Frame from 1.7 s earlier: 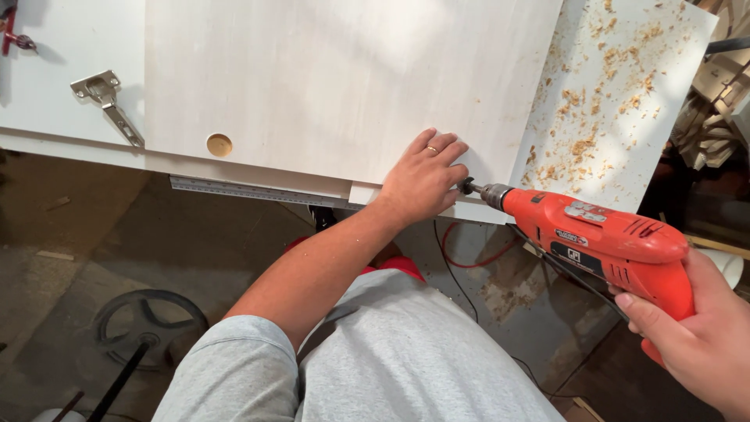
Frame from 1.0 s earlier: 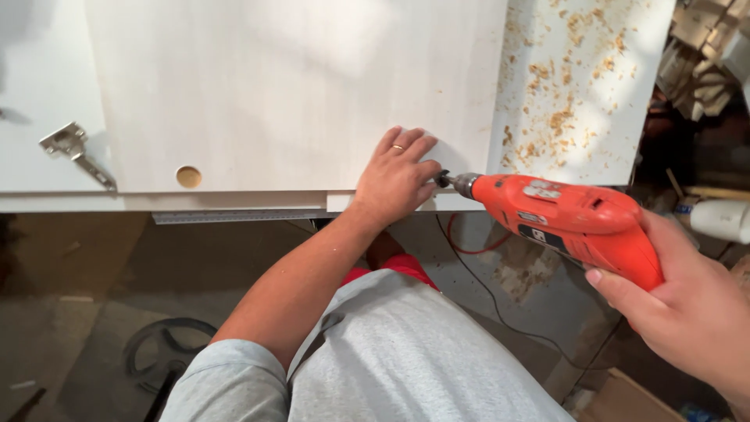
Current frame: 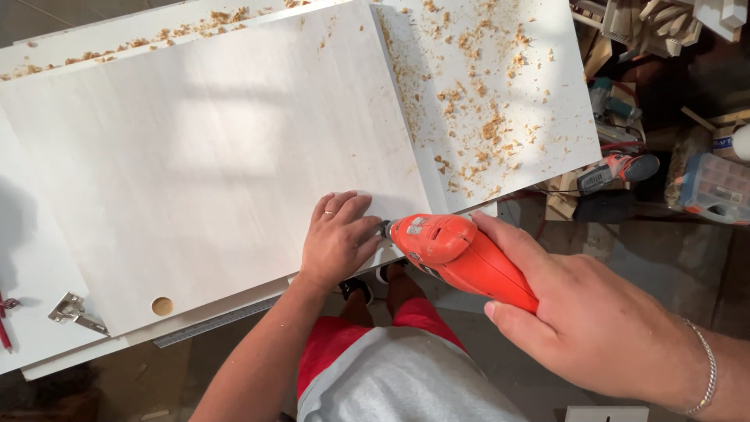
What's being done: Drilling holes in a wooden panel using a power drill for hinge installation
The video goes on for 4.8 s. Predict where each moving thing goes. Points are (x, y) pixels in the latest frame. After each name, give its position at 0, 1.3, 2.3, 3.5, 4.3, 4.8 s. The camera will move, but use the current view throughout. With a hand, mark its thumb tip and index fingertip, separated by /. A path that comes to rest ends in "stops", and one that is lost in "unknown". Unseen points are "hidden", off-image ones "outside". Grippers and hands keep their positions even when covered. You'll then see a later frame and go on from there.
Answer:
orange power drill: (451, 249) (447, 251) (447, 260) stops
left hand: (378, 232)/(375, 225) (393, 204)/(418, 233) (384, 239)/(389, 219) stops
right hand: (495, 309)/(477, 218) (481, 306)/(468, 216) (494, 322)/(476, 226) (490, 325)/(472, 225) (494, 327)/(478, 229) (492, 329)/(478, 234)

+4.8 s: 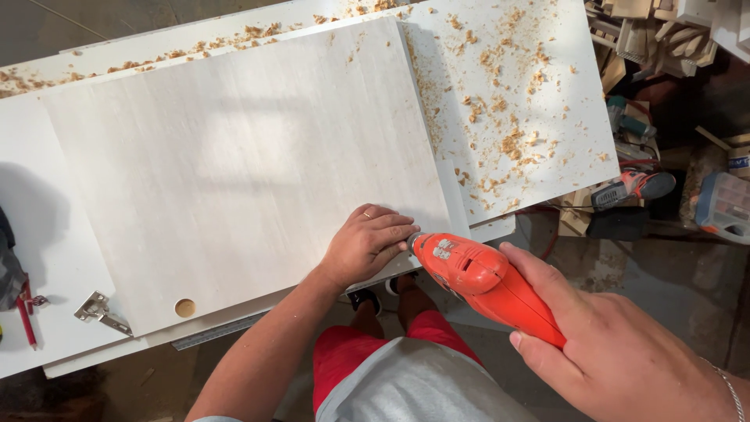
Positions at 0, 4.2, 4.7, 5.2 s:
orange power drill: (475, 274) (404, 285) (409, 284) (519, 270)
left hand: (407, 244)/(417, 229) (419, 330)/(402, 273) (424, 332)/(408, 270) (428, 331)/(413, 268)

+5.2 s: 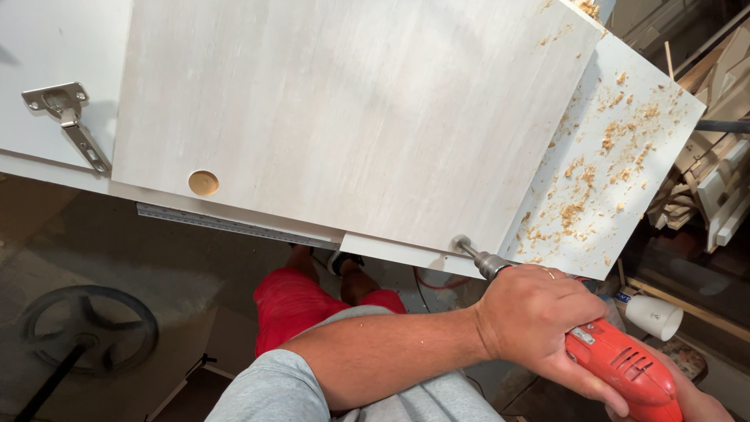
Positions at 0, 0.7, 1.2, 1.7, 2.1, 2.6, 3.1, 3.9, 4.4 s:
orange power drill: (598, 348) (589, 349) (592, 344) (598, 340) (597, 339) (596, 338) (595, 335) (592, 328) (591, 321)
left hand: (622, 413)/(592, 327) (606, 418)/(574, 330) (611, 410)/(590, 323) (620, 411)/(581, 319) (626, 413)/(584, 321) (623, 409)/(577, 320) (621, 408)/(583, 312) (615, 398)/(577, 305) (619, 390)/(579, 298)
right hand: (701, 399)/(695, 339) (635, 392)/(627, 343) outside/(626, 336) (629, 402)/(619, 324) (632, 399)/(628, 315) (635, 396)/(627, 312) (629, 392)/(624, 305) (638, 391)/(627, 297) (642, 378)/(625, 296)

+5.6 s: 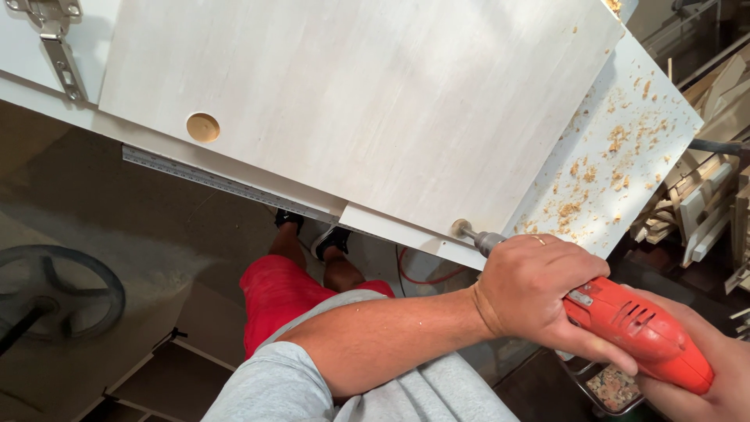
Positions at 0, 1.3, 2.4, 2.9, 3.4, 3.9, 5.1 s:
orange power drill: (599, 309) (597, 318) (595, 329) (606, 309) (595, 332) (602, 315) (589, 331)
left hand: (634, 372)/(599, 279) (624, 384)/(594, 286) (619, 394)/(594, 300) (642, 373)/(595, 283) (623, 399)/(592, 303) (634, 380)/(595, 287) (619, 400)/(598, 300)
right hand: (640, 378)/(626, 290) (635, 388)/(621, 297) (634, 398)/(621, 313) (633, 371)/(632, 296) (622, 399)/(620, 307) (633, 387)/(630, 296) (615, 398)/(619, 314)

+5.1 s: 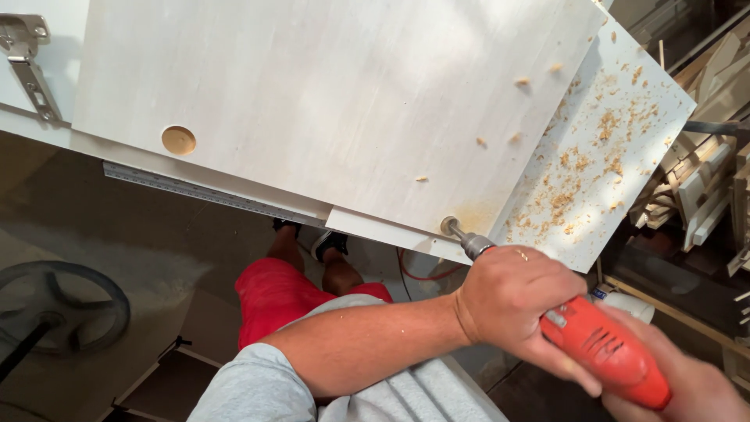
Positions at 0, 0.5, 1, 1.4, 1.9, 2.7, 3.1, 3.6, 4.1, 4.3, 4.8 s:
orange power drill: (573, 327) (566, 331) (583, 329) (578, 325) (580, 324) (578, 318) (584, 323) (584, 323) (573, 321) (577, 308) (569, 332)
left hand: (595, 397)/(574, 298) (591, 404)/(571, 303) (611, 392)/(580, 299) (602, 390)/(577, 294) (606, 388)/(577, 294) (605, 384)/(573, 289) (609, 387)/(578, 296) (611, 383)/(573, 297) (592, 385)/(569, 288) (602, 373)/(578, 276) (593, 399)/(564, 305)
right hand: (606, 391)/(607, 307) (603, 397)/(601, 311) (605, 388)/(597, 314) (597, 383)/(600, 309) (609, 387)/(600, 308) (608, 382)/(598, 303) (598, 378)/(596, 318) (603, 381)/(600, 313) (604, 384)/(596, 299) (605, 376)/(603, 293) (592, 394)/(592, 314)

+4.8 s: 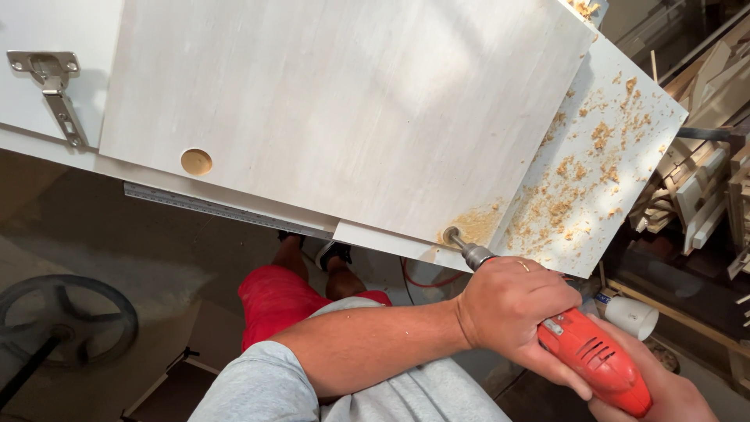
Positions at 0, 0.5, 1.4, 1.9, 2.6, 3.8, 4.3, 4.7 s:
orange power drill: (567, 336) (581, 318) (580, 325) (577, 313) (566, 323) (574, 313) (562, 323) (569, 313)
left hand: (588, 398)/(561, 311) (605, 377)/(574, 295) (603, 383)/(568, 302) (599, 374)/(567, 290) (581, 385)/(565, 296) (591, 373)/(565, 288) (579, 384)/(560, 296) (589, 376)/(562, 290)
right hand: (593, 396)/(591, 318) (610, 381)/(604, 310) (603, 394)/(593, 318) (602, 377)/(599, 309) (597, 386)/(591, 314) (598, 376)/(595, 309) (594, 387)/(584, 311) (601, 377)/(594, 306)

